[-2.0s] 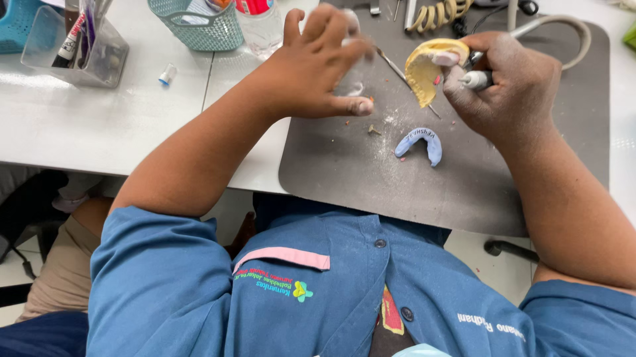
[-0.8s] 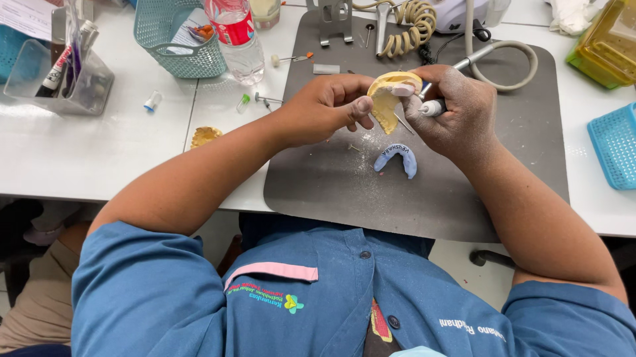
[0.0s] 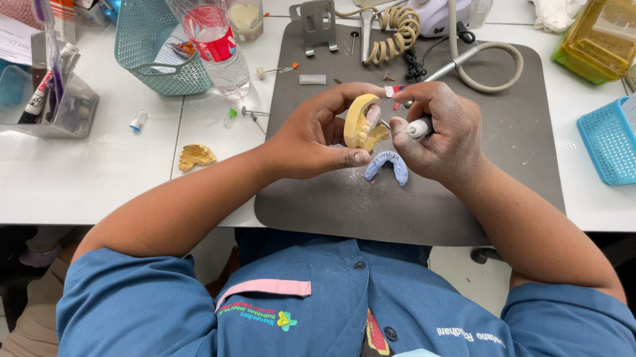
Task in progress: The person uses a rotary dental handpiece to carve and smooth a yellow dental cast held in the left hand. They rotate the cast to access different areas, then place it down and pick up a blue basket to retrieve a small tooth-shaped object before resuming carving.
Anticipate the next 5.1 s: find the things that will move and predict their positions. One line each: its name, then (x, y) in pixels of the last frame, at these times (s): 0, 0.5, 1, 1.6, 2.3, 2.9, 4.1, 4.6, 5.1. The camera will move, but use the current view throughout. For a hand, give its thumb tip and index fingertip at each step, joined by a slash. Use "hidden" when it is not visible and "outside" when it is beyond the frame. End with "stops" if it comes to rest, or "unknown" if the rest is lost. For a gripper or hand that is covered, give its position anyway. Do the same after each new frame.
yellow dental cast with pink denture piece: (364, 123) (361, 124) (361, 131) (371, 131) (364, 140) (358, 137) (351, 114) (345, 114) (332, 106)
rotary dental handpiece: (421, 127) (453, 82) (423, 113) (432, 116) (409, 149) (412, 144) (417, 129) (420, 129) (415, 139)
left hand: (366, 163)/(380, 91) (374, 166)/(360, 95) (377, 170)/(363, 98) (354, 142)/(385, 95) (352, 123)/(390, 110) (346, 109)/(385, 114) (367, 153)/(360, 84) (364, 154)/(352, 88) (349, 135)/(343, 82)
right hand: (397, 120)/(404, 97) (432, 88)/(439, 80) (401, 122)/(417, 118) (391, 129)/(426, 123) (377, 136)/(386, 117) (375, 142)/(390, 123) (387, 124)/(399, 110) (388, 120)/(403, 108) (382, 132)/(393, 113)

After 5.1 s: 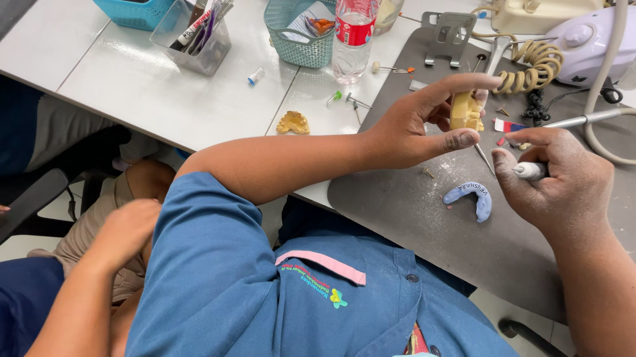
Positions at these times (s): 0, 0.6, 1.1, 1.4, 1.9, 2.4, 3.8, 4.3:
yellow dental cast with pink denture piece: (465, 111) (455, 103) (476, 116) (483, 131) (476, 124) (479, 131) (487, 118) (481, 128)
rotary dental handpiece: (532, 171) (520, 159) (534, 168) (547, 164) (547, 118) (550, 113) (556, 120) (548, 139)
left hand: (472, 145)/(487, 91) (458, 137)/(476, 96) (476, 162)/(490, 83) (477, 178)/(498, 109) (473, 149)/(500, 89) (464, 110)/(503, 100) (477, 154)/(503, 85) (478, 166)/(496, 102)
right hand: (495, 154)/(516, 138) (496, 147)/(506, 139) (503, 155)/(524, 140) (514, 146)/(537, 130) (538, 126)/(543, 122) (532, 126)/(537, 112) (546, 127)/(541, 132) (522, 140)/(537, 147)

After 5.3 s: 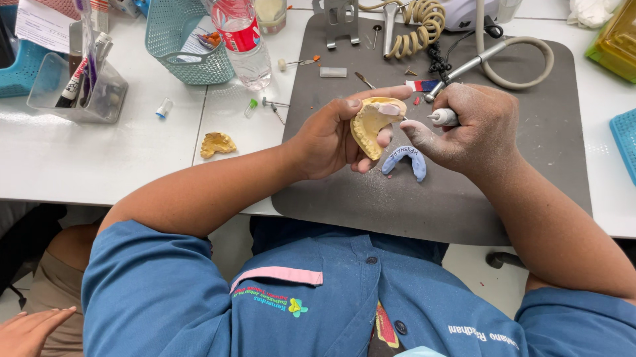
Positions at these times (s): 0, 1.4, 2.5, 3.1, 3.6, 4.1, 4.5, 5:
yellow dental cast with pink denture piece: (375, 123) (376, 118) (378, 128) (390, 136) (387, 133) (373, 101) (367, 111) (385, 127)
rotary dental handpiece: (445, 117) (439, 117) (445, 120) (448, 116) (443, 114) (440, 86) (450, 72) (447, 86)
left hand: (358, 102)/(407, 91) (378, 144)/(393, 84) (367, 146)/(398, 102) (394, 168)/(400, 116) (388, 155)/(399, 112) (367, 112)/(383, 69) (361, 110)/(383, 72) (395, 168)/(401, 97)
right hand: (403, 127)/(444, 122) (399, 125)/(436, 123) (405, 125)/(442, 127) (408, 123)/(443, 126) (402, 129)/(437, 123) (435, 96)/(440, 97) (439, 82)/(444, 82) (438, 98)/(439, 87)

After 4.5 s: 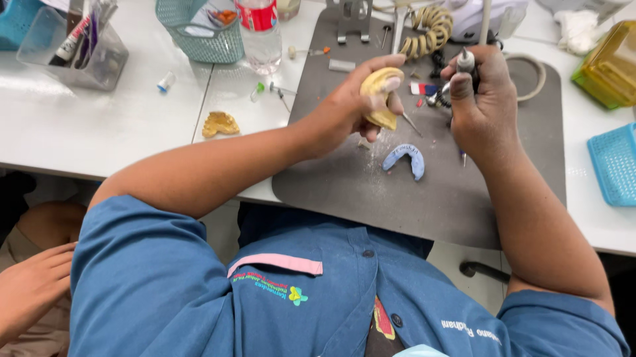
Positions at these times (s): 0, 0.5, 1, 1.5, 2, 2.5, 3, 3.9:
yellow dental cast with pink denture piece: (382, 95) (399, 111) (401, 113) (402, 121) (404, 125) (404, 127) stops
rotary dental handpiece: (466, 64) (462, 78) (449, 106) (442, 123) (441, 125) (438, 126) stops
left hand: (378, 92)/(400, 58) (404, 153)/(418, 83) (406, 159)/(422, 77) (405, 163)/(429, 90) (406, 161)/(430, 97) (408, 163)/(432, 100) (409, 164)/(431, 105) (407, 166)/(427, 104)
right hand: (455, 72)/(457, 74) (453, 88)/(453, 79) (422, 120)/(446, 116) (399, 146)/(451, 132) (398, 151)/(448, 131) (397, 151)/(445, 130) (396, 154)/(442, 130) (395, 154)/(437, 132)

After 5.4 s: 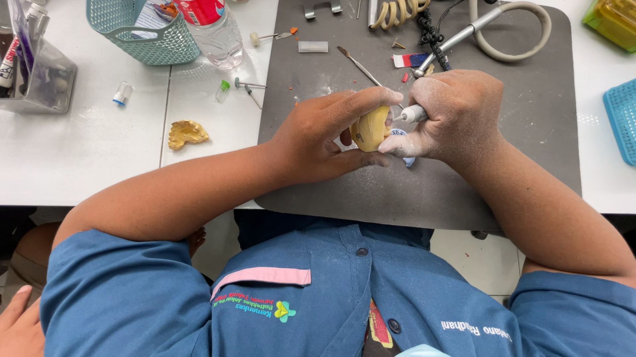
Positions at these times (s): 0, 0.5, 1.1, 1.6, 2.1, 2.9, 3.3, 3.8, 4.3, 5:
left hand: (382, 166)/(397, 98) (379, 163)/(393, 98) (379, 158)/(388, 91) (381, 165)/(394, 93) (381, 164)/(392, 91) (381, 165)/(394, 96) (381, 163)/(396, 94) (381, 161)/(393, 91) stops
right hand: (372, 152)/(419, 116) (370, 150)/(425, 115) (369, 146)/(420, 109) (374, 151)/(425, 110) (370, 150)/(422, 110) (372, 154)/(424, 111) (372, 150)/(422, 108) (372, 151)/(420, 106) (372, 147)/(422, 108) (372, 148)/(420, 101)

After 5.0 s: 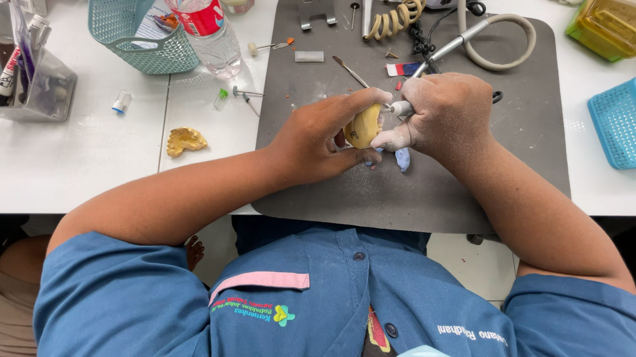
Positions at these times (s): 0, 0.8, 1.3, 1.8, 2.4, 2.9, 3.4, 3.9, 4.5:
left hand: (377, 163)/(386, 96) (377, 161)/(385, 92) (375, 152)/(376, 89) stops
right hand: (368, 152)/(413, 107) (367, 150)/(419, 114) (360, 146)/(423, 117) (363, 146)/(418, 115) (365, 153)/(420, 114) (363, 150)/(421, 114) (365, 151)/(418, 113) (365, 152)/(408, 104) (363, 149)/(415, 114)

